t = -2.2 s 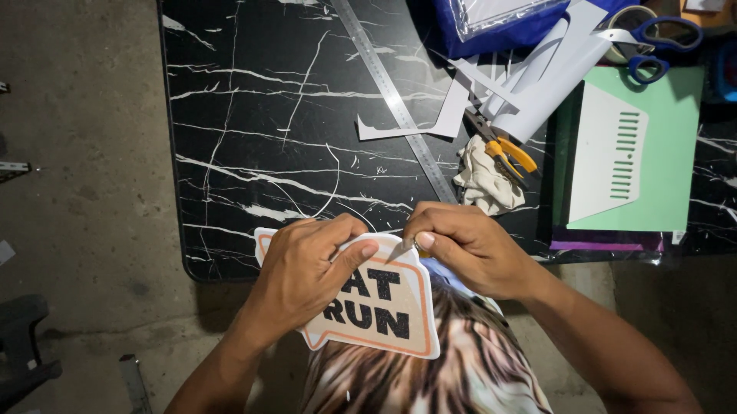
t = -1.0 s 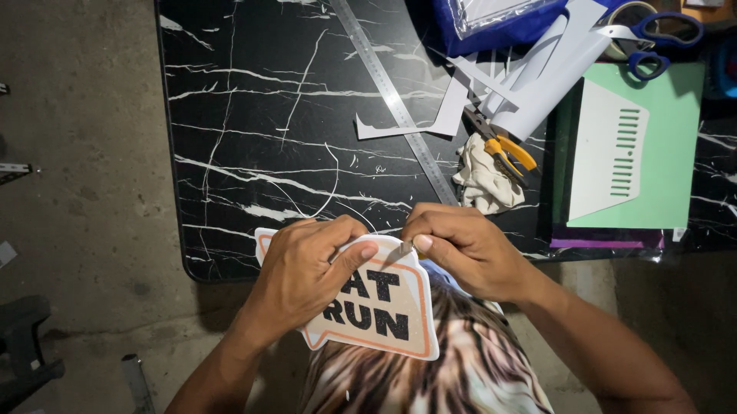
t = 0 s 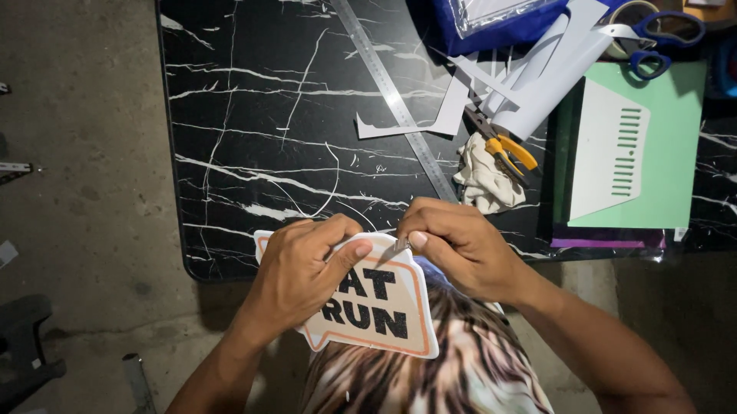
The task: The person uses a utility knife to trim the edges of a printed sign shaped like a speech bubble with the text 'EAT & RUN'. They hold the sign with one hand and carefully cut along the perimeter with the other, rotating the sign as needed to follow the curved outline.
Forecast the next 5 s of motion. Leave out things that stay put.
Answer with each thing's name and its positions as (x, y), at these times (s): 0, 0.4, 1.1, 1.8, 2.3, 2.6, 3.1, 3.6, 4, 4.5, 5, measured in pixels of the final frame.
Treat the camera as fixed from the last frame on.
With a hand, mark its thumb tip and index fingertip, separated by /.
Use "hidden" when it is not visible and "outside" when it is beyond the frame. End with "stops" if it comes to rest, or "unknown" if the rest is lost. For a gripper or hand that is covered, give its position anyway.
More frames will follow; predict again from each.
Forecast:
yellow and black utility knife: (405, 243) (407, 247) (404, 243) (408, 244) (405, 246) (406, 248) (409, 247) (408, 253) (412, 258) (436, 224) (446, 249)
right hand: (413, 236)/(403, 246) (416, 239)/(407, 247) (410, 235)/(402, 243) (417, 235)/(405, 242) (411, 240)/(400, 245) (415, 244)/(403, 248) (419, 241)/(406, 243) (416, 247)/(404, 247) (417, 251)/(410, 245) (444, 222)/(433, 218) (419, 262)/(420, 256)

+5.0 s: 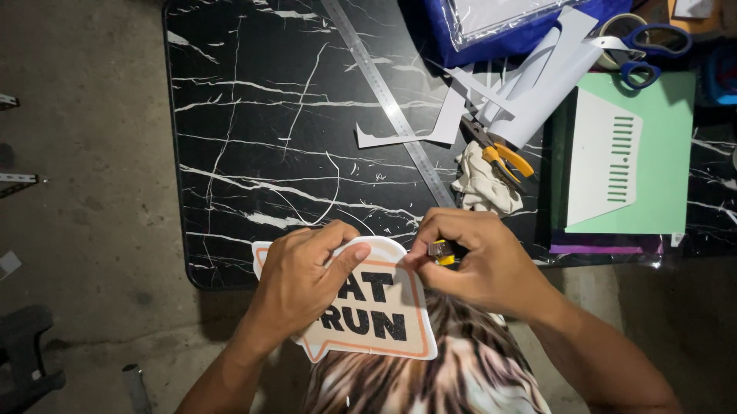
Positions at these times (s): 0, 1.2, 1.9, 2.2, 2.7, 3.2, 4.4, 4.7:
speech-bubble 'EAT & RUN' sign: (349, 297) (382, 223) (374, 219) (369, 219) (364, 220) (376, 222) (338, 281) (343, 316)
yellow and black utility knife: (443, 252) (447, 260) (452, 264) (451, 265) (446, 272) (454, 254) (459, 176) (450, 217)
left hand: (367, 246)/(354, 244) (373, 257)/(372, 226) (371, 261)/(377, 236) (372, 262)/(379, 235) (376, 262)/(379, 234) (366, 258)/(376, 230) (328, 230)/(349, 216) (357, 261)/(382, 242)
right hand: (417, 265)/(418, 259) (434, 284)/(440, 219) (444, 288)/(435, 224) (442, 287)/(432, 223) (437, 291)/(427, 226) (452, 280)/(439, 218) (456, 194)/(435, 164) (442, 234)/(417, 214)

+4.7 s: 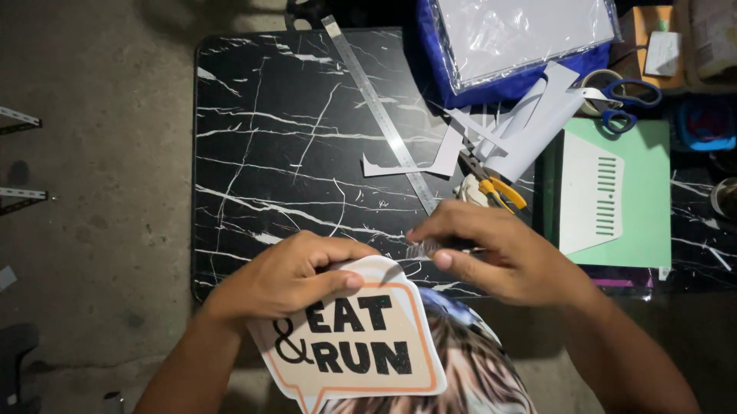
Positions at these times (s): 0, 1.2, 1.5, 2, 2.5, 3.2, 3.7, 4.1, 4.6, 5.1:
yellow and black utility knife: (444, 244) (430, 280) (432, 282) (434, 287) (446, 299) (426, 286) (427, 288) stops
left hand: (360, 281)/(383, 265) (373, 282)/(392, 275) stops
right hand: (437, 258)/(415, 240) (432, 285)/(413, 274) (435, 289)/(416, 277) (436, 292)/(418, 284) (446, 307)/(427, 298) (428, 288)/(412, 279) (430, 292)/(415, 283) stops

